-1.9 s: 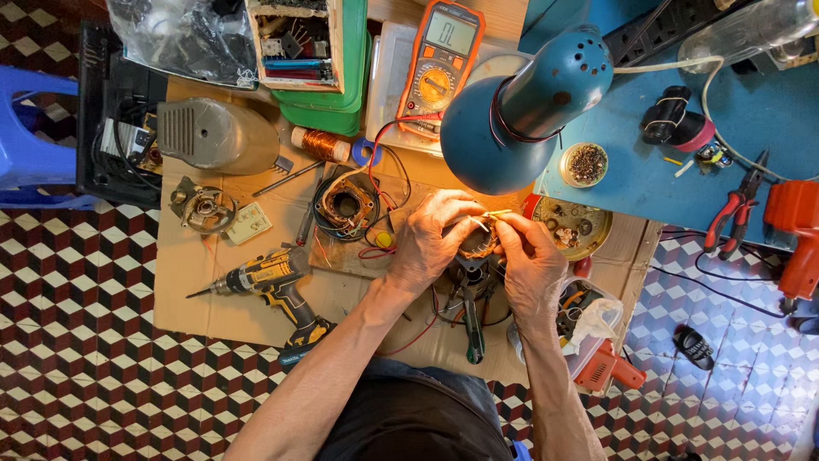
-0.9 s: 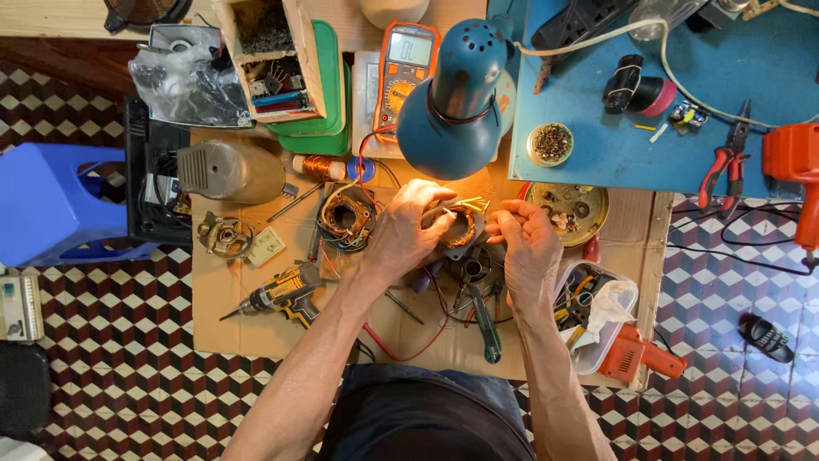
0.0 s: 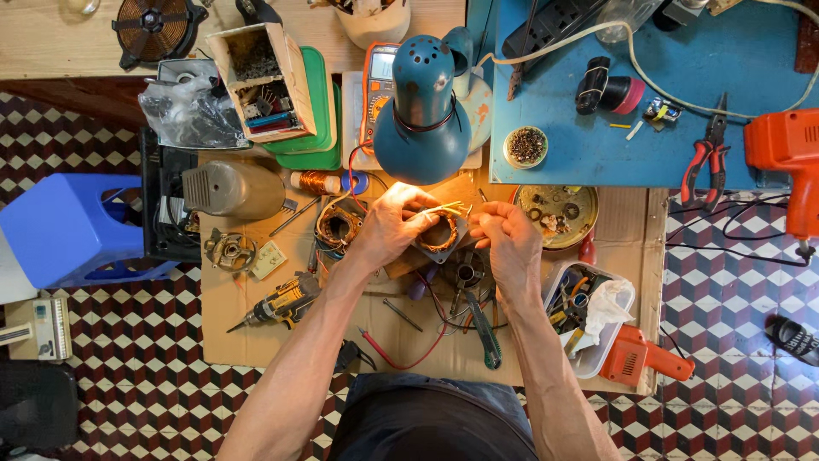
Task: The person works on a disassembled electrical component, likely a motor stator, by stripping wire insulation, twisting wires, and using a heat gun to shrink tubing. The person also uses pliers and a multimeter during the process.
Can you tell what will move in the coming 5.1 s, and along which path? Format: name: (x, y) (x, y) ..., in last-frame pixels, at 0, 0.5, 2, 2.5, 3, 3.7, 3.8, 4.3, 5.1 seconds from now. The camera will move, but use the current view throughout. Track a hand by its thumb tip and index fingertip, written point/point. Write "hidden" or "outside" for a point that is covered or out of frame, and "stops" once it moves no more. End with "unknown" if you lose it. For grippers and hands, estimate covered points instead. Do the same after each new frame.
left hand: (437, 216)/(435, 204) (455, 224)/(447, 195) (453, 220)/(446, 193) (455, 220)/(448, 198) (455, 214)/(448, 204) (435, 199)/(432, 191) (431, 198)/(428, 191) stops
right hand: (486, 216)/(482, 207) (478, 218)/(473, 211) (468, 217)/(462, 206) (470, 218)/(457, 206) (477, 219)/(469, 199) (470, 216)/(464, 205) (467, 215)/(462, 205) (465, 209)/(461, 200) (446, 203)/(443, 198)

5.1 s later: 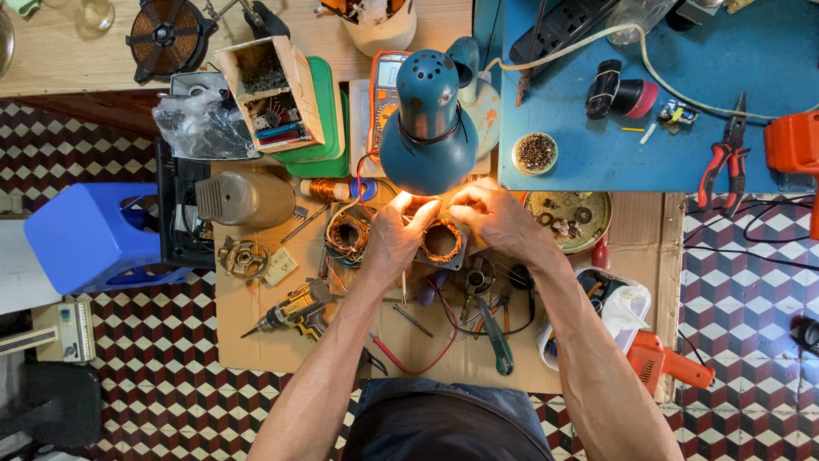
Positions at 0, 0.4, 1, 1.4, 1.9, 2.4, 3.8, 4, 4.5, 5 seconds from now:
left hand: (435, 205)/(435, 201) (434, 205)/(432, 201) (435, 206)/(435, 201) (436, 205)/(435, 199) (432, 232)/(417, 219) (448, 246)/(429, 230) (417, 273)/(394, 257) (403, 262)/(384, 244) (413, 212)/(411, 212) (419, 218)/(426, 214)
right hand: (455, 212)/(452, 206) (455, 216)/(457, 213) (458, 215)/(458, 211) (462, 213)/(462, 207) (478, 207)/(477, 200) (468, 204)/(474, 198) (469, 201)/(477, 196) (467, 207)/(480, 200) (471, 203)/(481, 203) (465, 214)/(462, 198)

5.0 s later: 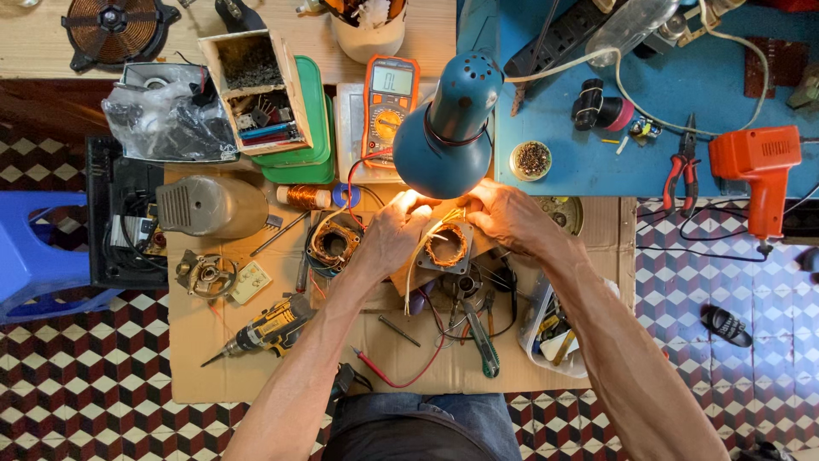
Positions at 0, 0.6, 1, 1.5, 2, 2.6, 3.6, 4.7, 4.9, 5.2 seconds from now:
copper-wound motor stator with pale yellow leads: (445, 246) (447, 241) (443, 237) (451, 234) (458, 238) (456, 244) (461, 240) stops
left hand: (423, 217)/(428, 213) (441, 210)/(436, 199) (450, 205)/(438, 199) (442, 202)/(432, 192) (476, 230)/(474, 212) (472, 229)/(477, 223) stops
right hand: (467, 214)/(461, 198) (478, 212)/(482, 200) (477, 213)/(473, 217) (487, 223)/(483, 217) (497, 221)/(494, 213) (495, 221)/(492, 213) (487, 224)/(487, 223) (497, 216)/(490, 221) stops

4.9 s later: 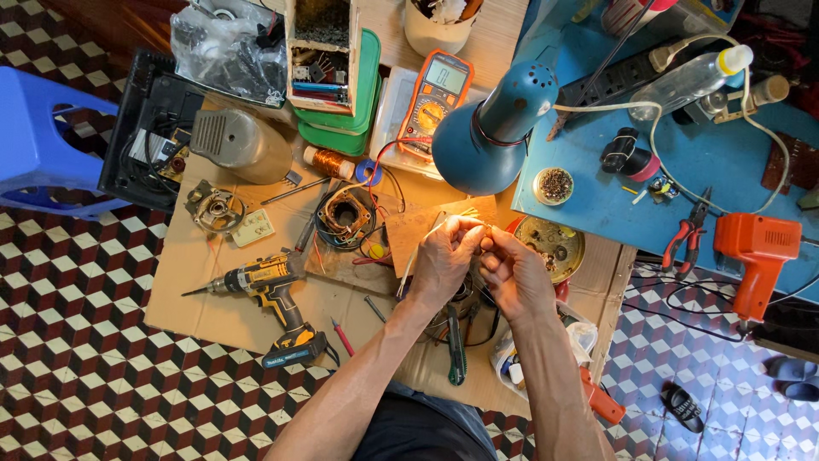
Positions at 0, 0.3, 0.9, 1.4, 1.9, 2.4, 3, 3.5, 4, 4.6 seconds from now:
left hand: (479, 228)/(479, 229) (479, 229)/(479, 229) (479, 229)/(480, 231) (478, 230)/(478, 231) (479, 230)/(479, 230) (478, 230)/(480, 232) (481, 242)/(480, 240) (477, 242)/(477, 239) (481, 242)/(479, 235) (484, 244)/(483, 239)
right hand: (500, 229)/(492, 233) (501, 229)/(491, 232) (500, 231)/(491, 233) (500, 230)/(492, 234) (498, 231)/(489, 235) (497, 231)/(488, 237) (490, 241)/(492, 243) (483, 255)/(489, 244) (503, 236)/(496, 234) (500, 231)/(493, 232)

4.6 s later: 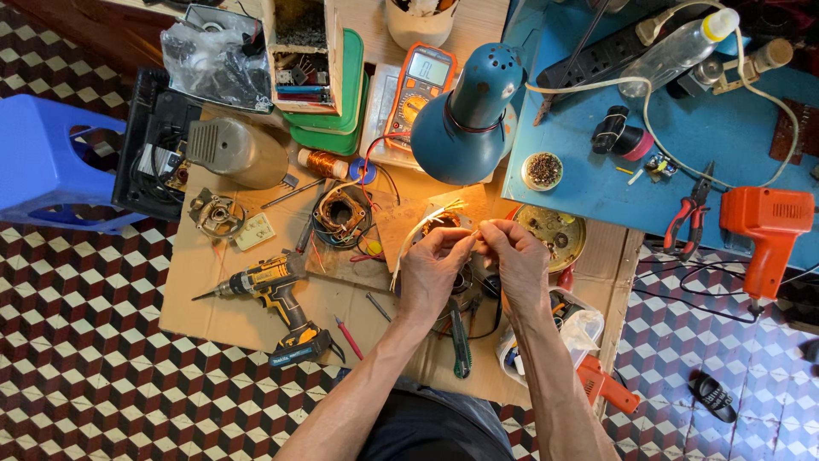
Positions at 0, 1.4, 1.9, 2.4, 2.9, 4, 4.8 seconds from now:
orange soldering gun with vented body: (767, 218) (750, 212) outside (611, 227) (584, 235) (577, 302) (575, 300)
left hand: (470, 240)/(470, 235) (453, 245)/(455, 236) (459, 243)/(462, 237) (462, 236)/(466, 233) (458, 238)/(462, 236) (467, 235)/(468, 232) (468, 236)/(468, 234)
right hand: (488, 225)/(482, 226) (722, 249)/(770, 240) (725, 287)/(731, 273) (558, 235)/(561, 236) (541, 241)/(561, 223) (524, 307)/(533, 311) (518, 309)/(524, 315)

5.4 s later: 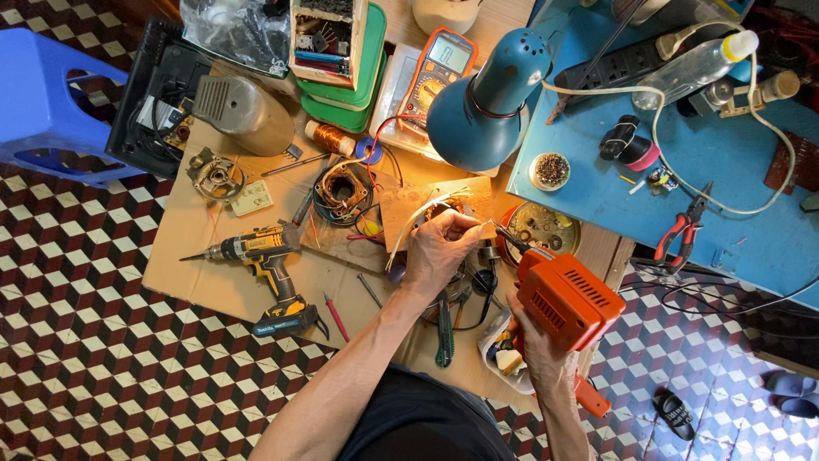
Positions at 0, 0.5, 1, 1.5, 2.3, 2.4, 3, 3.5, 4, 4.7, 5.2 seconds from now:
right hand: (514, 308)/(520, 315) (513, 310)/(520, 309) (513, 309)/(519, 315) (513, 306)/(520, 314) (512, 309)/(520, 304) (512, 310)/(519, 311) (512, 315)/(521, 316) (515, 317)/(524, 312) (513, 310)/(523, 305) (512, 304)/(519, 307) (511, 303)/(517, 293)

